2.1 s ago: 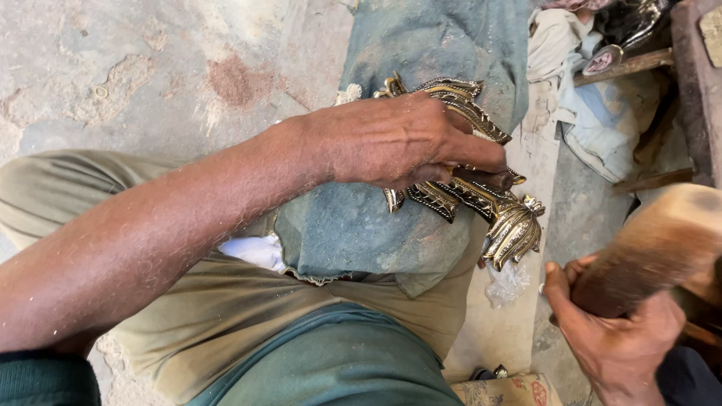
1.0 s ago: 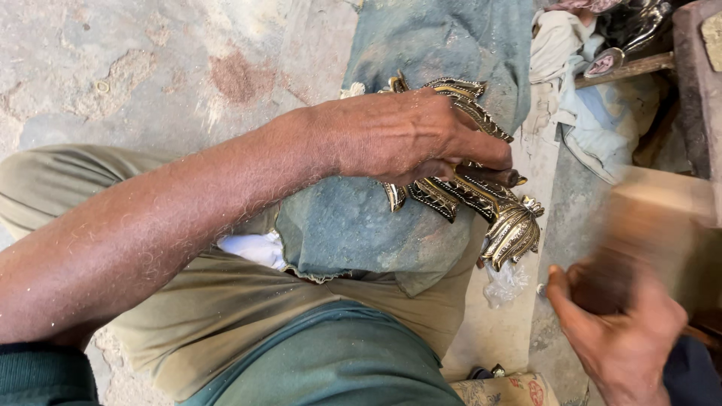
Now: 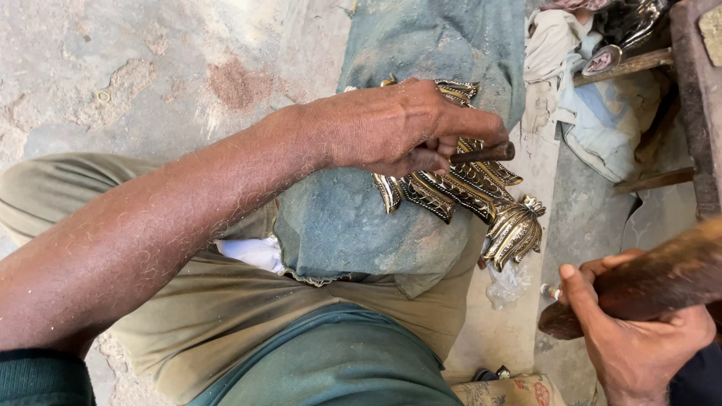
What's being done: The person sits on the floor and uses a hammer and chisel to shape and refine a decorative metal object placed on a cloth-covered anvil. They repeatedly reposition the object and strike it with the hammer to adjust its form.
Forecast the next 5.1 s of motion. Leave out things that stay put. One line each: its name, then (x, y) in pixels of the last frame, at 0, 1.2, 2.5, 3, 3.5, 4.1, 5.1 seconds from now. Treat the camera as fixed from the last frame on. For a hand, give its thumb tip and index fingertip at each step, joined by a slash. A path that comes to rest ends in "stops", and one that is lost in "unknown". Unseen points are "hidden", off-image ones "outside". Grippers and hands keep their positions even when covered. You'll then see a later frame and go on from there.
wooden mallet stick: (660, 280) (608, 237) (587, 231) (569, 233) (635, 289) (636, 266) (643, 283)
dark metal chisel: (474, 156) (485, 170) (480, 177) (474, 174) (480, 171) (469, 170) (476, 171)
left hand: (445, 174)/(501, 141) (457, 183)/(515, 157) (454, 183)/(501, 162) (453, 184)/(500, 156) (449, 179)/(495, 156) (453, 179)/(505, 153) (445, 180)/(495, 157)
right hand: (569, 269)/(588, 273) (539, 283)/(569, 267) (545, 285)/(577, 267) (525, 278)/(552, 256) (587, 261)/(614, 257) (559, 265)/(583, 261) (558, 272)/(581, 265)

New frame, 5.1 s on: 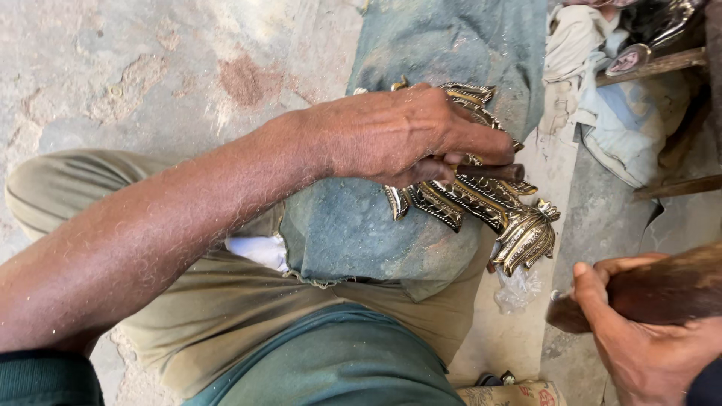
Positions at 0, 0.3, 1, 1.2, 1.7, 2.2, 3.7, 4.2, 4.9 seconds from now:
wooden mallet stick: (660, 290) (662, 300) (565, 233) (653, 250) (553, 230) (628, 231) (609, 268) (576, 264) (560, 266)
dark metal chisel: (479, 171) (481, 171) (475, 171) (481, 171) (470, 173) (476, 169) (500, 199) (512, 206) (510, 214)
left hand: (447, 181)/(500, 157) (457, 178)/(509, 156) (451, 178)/(510, 151) (453, 174)/(514, 150) (454, 183)/(517, 162) (446, 171)/(496, 158) (467, 209)/(514, 188) (480, 209)/(530, 198) (482, 213)/(530, 206)
right hand: (568, 275)/(593, 269) (573, 270)/(604, 266) (560, 272)/(571, 276) (553, 291)/(582, 282) (531, 281)/(559, 268) (562, 281)/(594, 270) (518, 271)/(549, 272) (576, 277)/(596, 278) (580, 293)/(601, 287)

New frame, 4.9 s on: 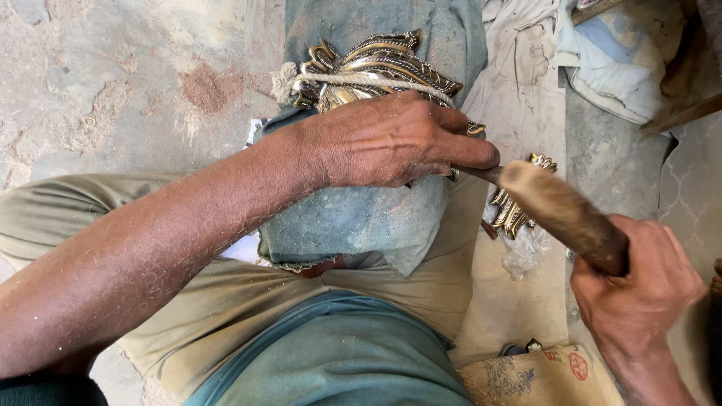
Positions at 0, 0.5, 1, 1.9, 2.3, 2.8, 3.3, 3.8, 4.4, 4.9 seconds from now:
wooden mallet stick: (566, 218) (660, 259) (659, 273) (561, 211) (547, 217) (568, 203) (615, 210) (670, 232) (439, 271) (399, 272)
dark metal chisel: (476, 171) (471, 171) (480, 170) (462, 177) (467, 178) (474, 166) (468, 156) (507, 110) (223, 99) (249, 104)
large leaf-shaped brass ornament: (378, 88) (378, 88) (378, 88) (378, 88) (378, 88) (378, 88) (378, 88) (378, 88) (378, 88) (383, 110)
left hand: (448, 177)/(495, 157) (449, 179)/(503, 155) (449, 179)/(496, 162) (434, 178)/(486, 169) (437, 182)/(492, 168) (446, 164)/(502, 151) (444, 175)/(480, 144) (464, 144)/(499, 116) (251, 122)/(237, 109) (288, 120)/(289, 69)
right hand: (596, 242)/(614, 231) (585, 241)/(606, 240) (584, 227)/(609, 226) (554, 237)/(575, 232) (551, 234)/(566, 237) (536, 225)/(549, 219) (589, 240)/(616, 243) (575, 216)/(607, 208) (435, 241)/(438, 205) (459, 152)/(452, 105)

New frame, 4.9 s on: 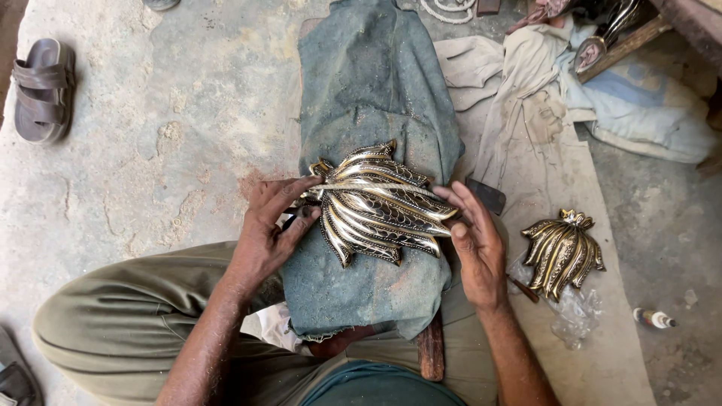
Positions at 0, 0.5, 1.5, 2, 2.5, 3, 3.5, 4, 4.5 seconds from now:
wooden mallet stick: (431, 344) (431, 344) (431, 344) (431, 344) (431, 344) (431, 344) (431, 344) (471, 265) (438, 319)
dark metal chisel: (291, 206) (291, 210) (289, 219) (294, 216) (277, 227) (284, 250) (288, 266) (292, 279) (300, 216)
knotted white rope loop: (378, 188) (387, 184) (371, 191) (375, 186) (370, 211) stops
left hand: (320, 214)/(319, 178) (321, 215)/(318, 178) (324, 228)/(316, 187) (323, 218)/(318, 190) (293, 224)/(301, 203) (289, 251)/(296, 244) (309, 271)/(317, 263) (305, 271)/(312, 260) (289, 230)/(301, 212)
right hand: (457, 227)/(451, 188) (414, 225)/(451, 185) (441, 220)/(463, 203) (454, 228)/(460, 220) (458, 227)/(458, 221) (446, 230)/(437, 229) (438, 209)/(434, 200) (532, 209)/(506, 201) (460, 239)/(465, 213)

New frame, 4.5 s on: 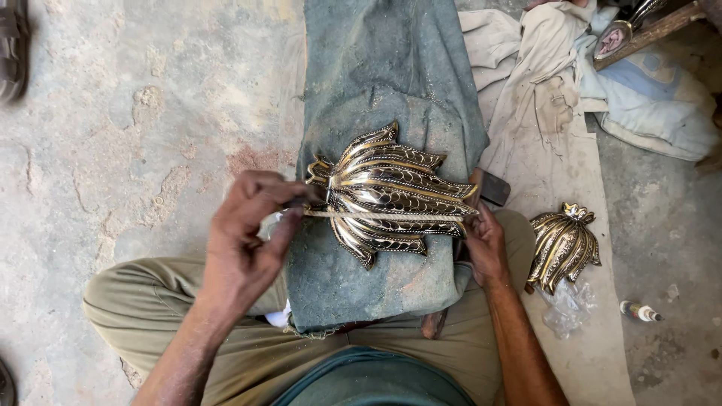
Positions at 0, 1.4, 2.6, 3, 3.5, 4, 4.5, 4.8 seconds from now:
wooden mallet stick: (438, 318) hidden hidden hidden hidden (479, 209) (491, 264) (474, 270)
dark metal chisel: (296, 201) (298, 176) (352, 200) (351, 220) (350, 202) (375, 150) (369, 127) (358, 143)
large leaf-shaped brass ornament: (386, 194) (397, 177) (384, 195) (383, 179) (392, 178) stops
knotted white rope loop: (384, 215) (397, 204) (402, 202) (399, 219) (397, 201) stops
left hand: (283, 216)/(296, 197) (341, 167)/(324, 141) (340, 212)/(350, 182) (348, 229)/(360, 201) (328, 221)/(362, 192) (379, 172)/(381, 156) (386, 154)/(379, 142) (376, 170)/(371, 154)
right hand: (459, 224)/(466, 197) (477, 211)/(478, 205) (535, 236)/(578, 210) (433, 223)/(446, 213) (466, 227)/(459, 212) (461, 215)/(484, 188) (501, 221)/(533, 191) (473, 228)/(498, 197)

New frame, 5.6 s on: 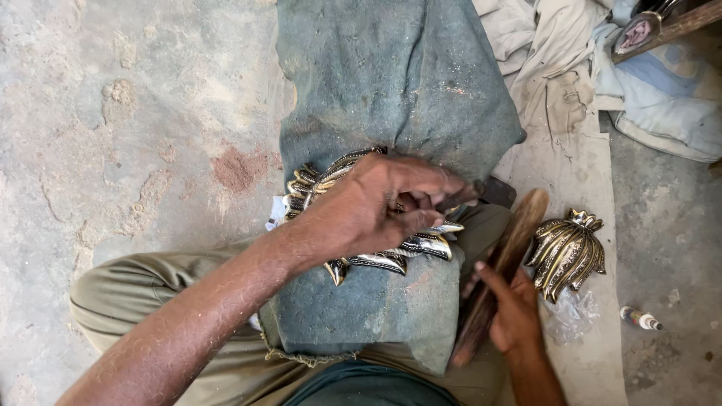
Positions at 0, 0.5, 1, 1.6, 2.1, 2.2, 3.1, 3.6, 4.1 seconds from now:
wooden mallet stick: (500, 276) (659, 270) (588, 250) (675, 276) (602, 253) (649, 254) (651, 268) (643, 243) (658, 250)
dark metal chisel: (451, 203) (469, 218) (471, 227) (473, 229) (474, 229) (472, 227) stops
left hand: (436, 216)/(465, 186) (445, 238)/(488, 199) (449, 248)/(491, 212) (451, 247)/(495, 215) (445, 249)/(496, 213) (444, 247)/(493, 213) (444, 242)/(500, 207) (446, 244)/(499, 201) (440, 242)/(488, 208)
right hand: (479, 270)/(488, 255) (557, 298)/(575, 278) (605, 293)/(621, 264) (592, 285)/(613, 273) (585, 293)/(603, 262) (586, 293)/(607, 263) (581, 286)/(596, 261) (574, 285)/(591, 264) (577, 282)/(588, 263)

